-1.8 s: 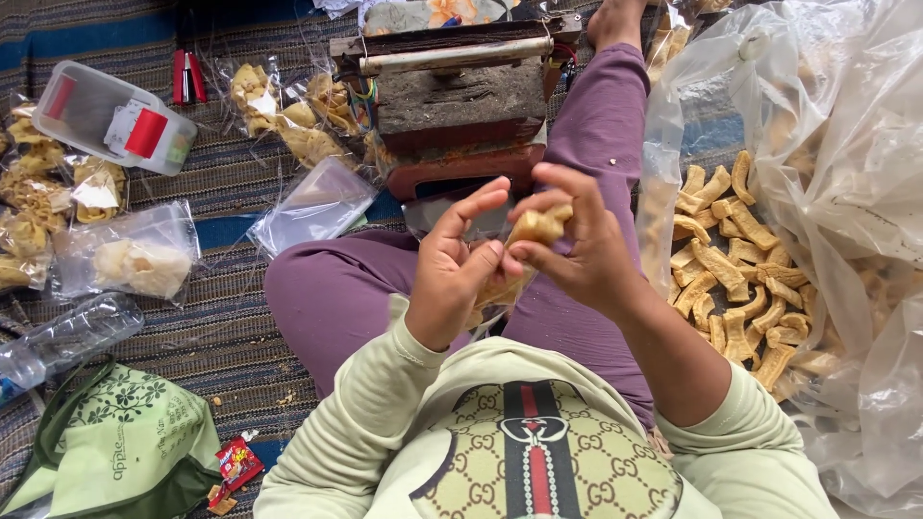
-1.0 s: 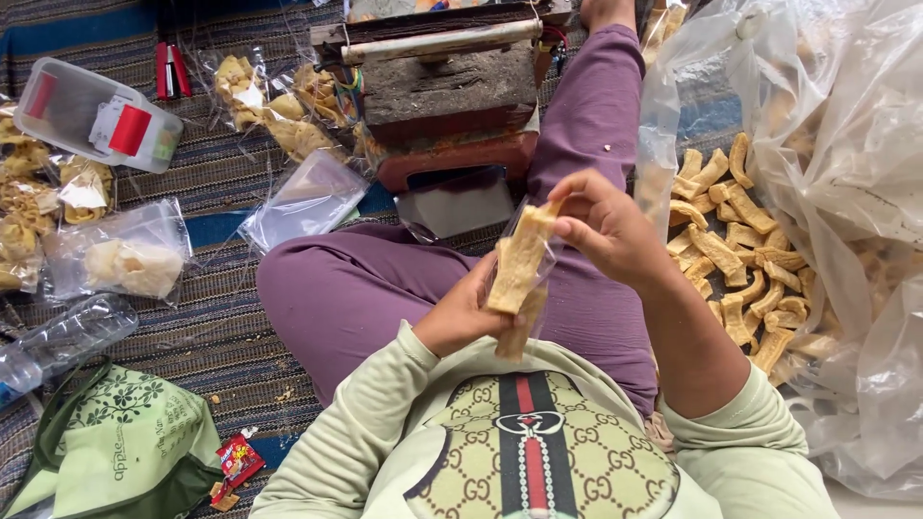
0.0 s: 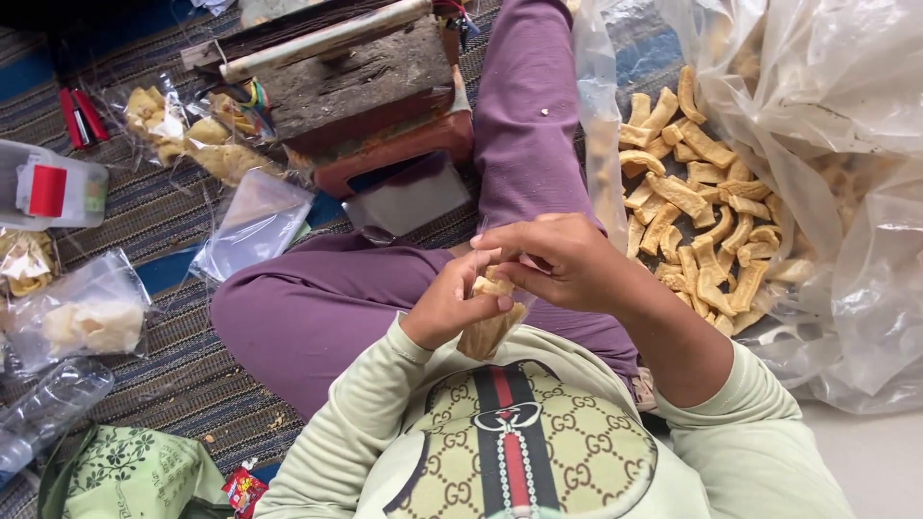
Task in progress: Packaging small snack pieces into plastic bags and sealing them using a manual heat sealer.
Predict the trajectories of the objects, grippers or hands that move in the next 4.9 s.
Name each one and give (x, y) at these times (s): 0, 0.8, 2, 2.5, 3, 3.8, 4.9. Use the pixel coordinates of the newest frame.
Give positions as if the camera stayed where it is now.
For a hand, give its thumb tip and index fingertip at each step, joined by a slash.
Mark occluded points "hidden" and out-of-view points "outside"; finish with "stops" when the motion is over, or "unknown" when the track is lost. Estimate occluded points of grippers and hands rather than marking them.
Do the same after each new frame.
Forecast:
clear plastic bag of snack sticks: (490, 314) (480, 278) (481, 283) (470, 264) (453, 268) (422, 242) (386, 153)
left hand: (514, 314)/(523, 259) (506, 298)/(490, 219) (496, 288)/(495, 237) (453, 256)/(449, 206) (426, 252)/(432, 238) (387, 242)/(386, 223) (318, 90)/(320, 93)
right hand: (497, 272)/(474, 240) (495, 293)/(491, 252) (512, 241)/(502, 217) (514, 216)/(488, 211) (500, 227)/(471, 222) (467, 236)/(456, 225) (404, 58)/(409, 62)

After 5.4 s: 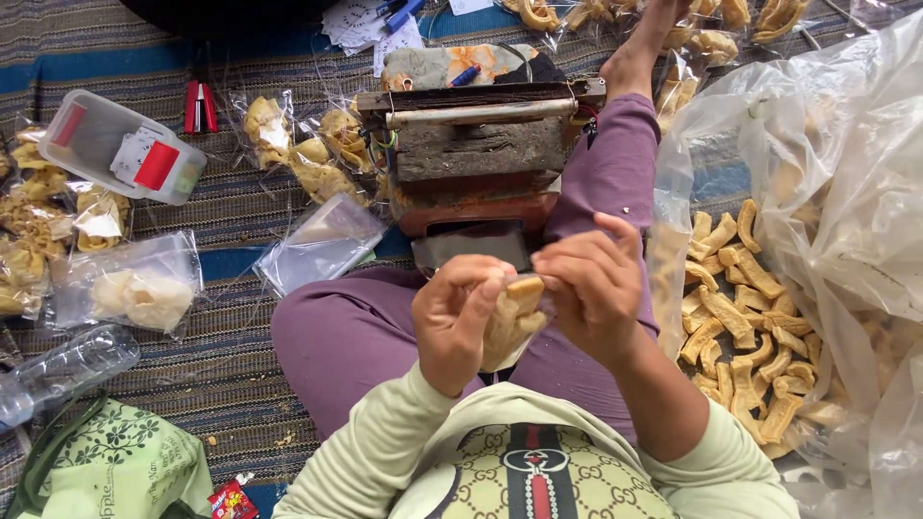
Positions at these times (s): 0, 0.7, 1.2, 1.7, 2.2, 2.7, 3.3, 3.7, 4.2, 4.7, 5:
clear plastic bag of snack sticks: (512, 313) (543, 477) hidden hidden hidden hidden hidden hidden hidden hidden hidden
small clear plastic bag: hidden hidden (473, 260) (472, 251) (485, 270) (561, 371) (470, 299) (481, 322) (522, 300) (485, 260) (484, 254)
bunch of yellow snack sticks: hidden hidden hidden hidden (729, 389) (735, 382) (738, 369) (719, 322) (563, 299) stops
left hand: (499, 281)/(501, 279) (566, 502)/(556, 464) (460, 279)/(441, 255) (437, 273)/(437, 261) (477, 289)/(472, 255) (548, 359)/(544, 305) (463, 287)/(450, 229) (490, 300)/(500, 304) (528, 313)/(549, 274) (530, 302)/(556, 275) (528, 308)/(551, 270)
right hand: (543, 278)/(535, 270) (549, 430)/(540, 406) (709, 281)/(714, 257) (729, 368)/(756, 361) (738, 373)/(728, 370) (727, 399)/(742, 369) (723, 387)/(749, 355) (703, 339)/(718, 313) (581, 335)/(579, 309) (572, 325)/(574, 297) (569, 333)/(573, 280)

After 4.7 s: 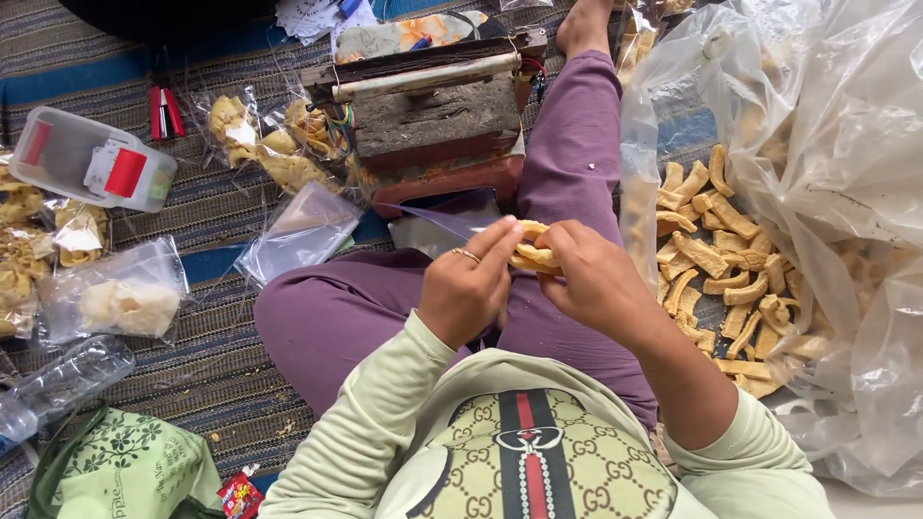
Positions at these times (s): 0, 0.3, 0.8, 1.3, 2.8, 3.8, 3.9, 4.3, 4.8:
small clear plastic bag: (450, 223) (449, 218) (451, 234) (456, 241) (537, 316) (515, 316) (514, 319) (535, 300) (534, 325)
bunch of yellow snack sticks: (532, 247) (535, 250) (535, 254) (512, 250) (536, 316) (514, 323) (512, 327) (534, 305) (532, 329)
small yellow snack piece: hidden hidden hidden hidden hidden hidden (707, 336) (734, 263) (559, 275)
left hand: (500, 260)/(521, 229) (500, 267)/(517, 225) (501, 265)/(514, 220) (512, 262)/(527, 227) (521, 323)/(528, 292) (522, 292)/(530, 261) (518, 296)/(528, 266) (533, 290)/(541, 232) (531, 306)/(550, 273)
right hand: (548, 280)/(546, 251) (544, 287)/(542, 233) (559, 288)/(547, 253) (543, 292)/(539, 239) (560, 271)/(534, 266) (718, 313)/(711, 311) (707, 337)/(703, 322) (720, 267)/(730, 255) (566, 303)/(563, 293)

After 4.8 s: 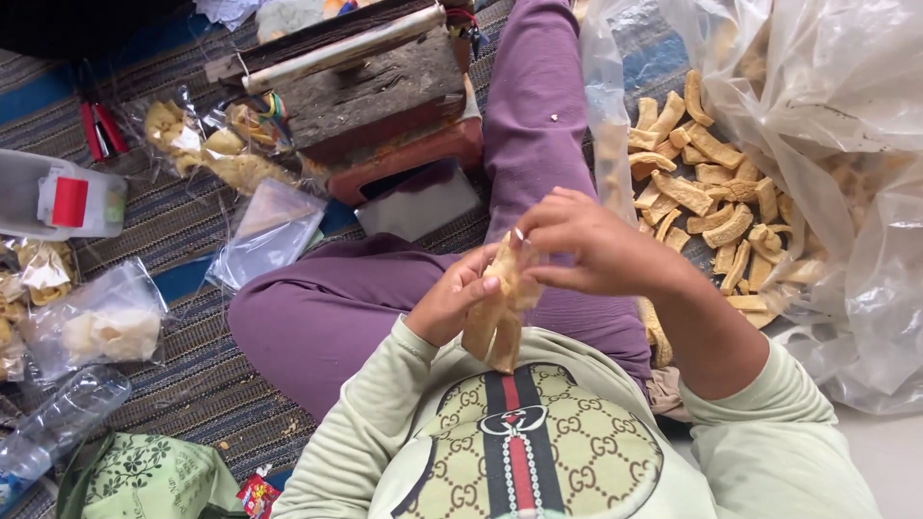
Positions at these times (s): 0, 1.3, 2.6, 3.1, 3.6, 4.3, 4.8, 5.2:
small clear plastic bag: (502, 303) (479, 255) (434, 164) (441, 250) (440, 257) outside stops
bunch of yellow snack sticks: (500, 307) (436, 261) (394, 157) (407, 249) (406, 263) hidden hidden hidden
small clear plastic bag: hidden hidden hidden hidden hidden (418, 205) (496, 248) (525, 288)
bunch of yellow snack sticks: hidden hidden hidden hidden hidden hidden (743, 224) (695, 220)
left hand: (497, 283)/(514, 246) (393, 244)/(396, 233) (326, 102)/(329, 103) (357, 212)/(364, 210) (343, 242)/(352, 198) (400, 231)/(384, 218) (493, 264)/(481, 221) (516, 303)/(492, 236)
right hand: (527, 276)/(524, 266) (500, 227)/(489, 229) (413, 74)/(414, 73) (468, 185)/(463, 196) (449, 269)/(428, 236) (731, 255)/(777, 245) (726, 221)/(759, 227) (690, 238)/(710, 226)

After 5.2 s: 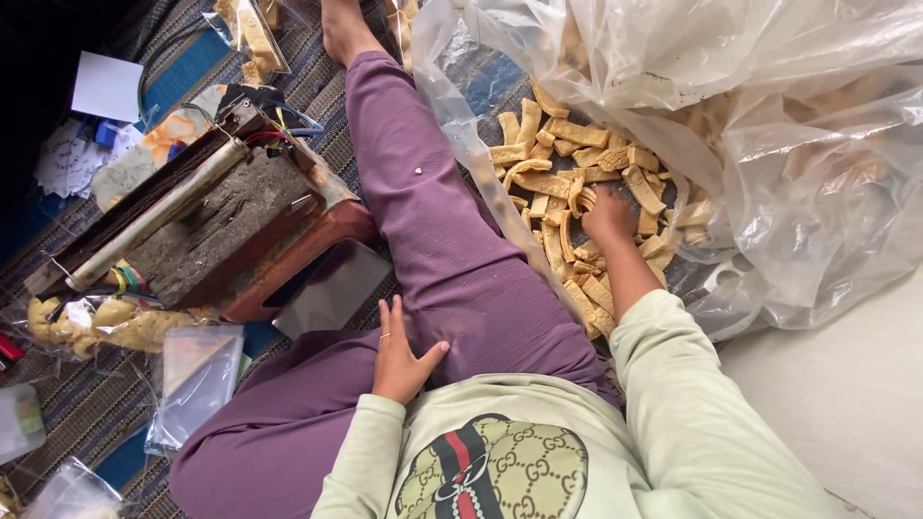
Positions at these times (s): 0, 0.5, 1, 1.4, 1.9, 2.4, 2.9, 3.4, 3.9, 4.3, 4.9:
small clear plastic bag: (447, 332) (443, 339) (358, 377) (318, 406) (335, 377) (342, 402) (370, 387) (389, 393) (380, 402) (320, 372) (319, 367)
bunch of yellow snack sticks: (584, 196) (616, 181) (397, 304) (317, 425) (338, 331) (346, 386) (365, 372) (388, 391) (383, 407) (334, 389) (319, 366)
left hand: (444, 349)/(397, 295) (378, 350)/(371, 332) (333, 371)/(335, 340) (332, 386)/(331, 380) (333, 391)/(303, 332) (313, 378)/(290, 320) (383, 406)/(372, 352) (418, 416)/(399, 372) (353, 369)/(380, 348) (295, 366)/(296, 318) (285, 388)/(288, 392)
right hand: (587, 214)/(599, 196) (615, 172)/(628, 149) (409, 316)/(383, 257) (317, 432)/(286, 410) (328, 346)/(328, 301) (347, 359)/(307, 365) (376, 324)/(369, 311) (369, 362)/(373, 347) (359, 371)/(361, 365) (331, 327)/(328, 325) (364, 336)/(366, 332)

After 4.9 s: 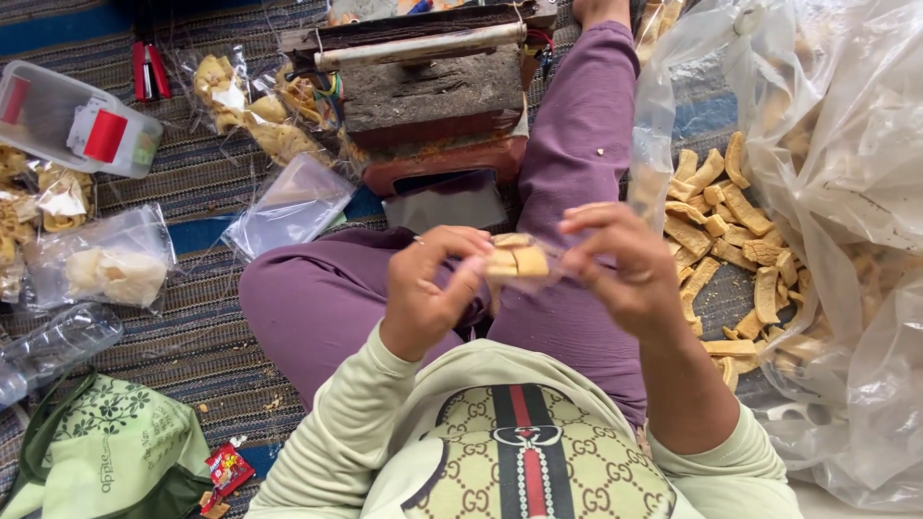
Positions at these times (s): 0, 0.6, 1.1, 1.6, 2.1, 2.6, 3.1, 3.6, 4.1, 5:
small clear plastic bag: (516, 262) (491, 201) (451, 137) (449, 151) (417, 234) (401, 287) (432, 174) hidden hidden hidden
bunch of yellow snack sticks: (516, 261) (491, 201) (451, 143) (450, 159) (415, 240) (432, 286) (445, 191) hidden hidden hidden
left hand: (487, 261)/(484, 265) (450, 200)/(450, 203) (394, 70)/(396, 73) (403, 87)/(406, 89) (329, 207)/(340, 212) (396, 305)/(359, 207) (287, 317)/(292, 206) (441, 230)/(425, 209) (424, 227)/(440, 211) (447, 224)/(440, 203)
right hand: (563, 262)/(567, 259) (522, 197)/(520, 195) (480, 53)/(485, 57) (487, 69)/(494, 60) (583, 163)/(568, 181) (463, 308)/(452, 245) (516, 250)/(492, 209) (678, 293)/(702, 268) (721, 273)/(738, 257) (713, 271)/(730, 237)

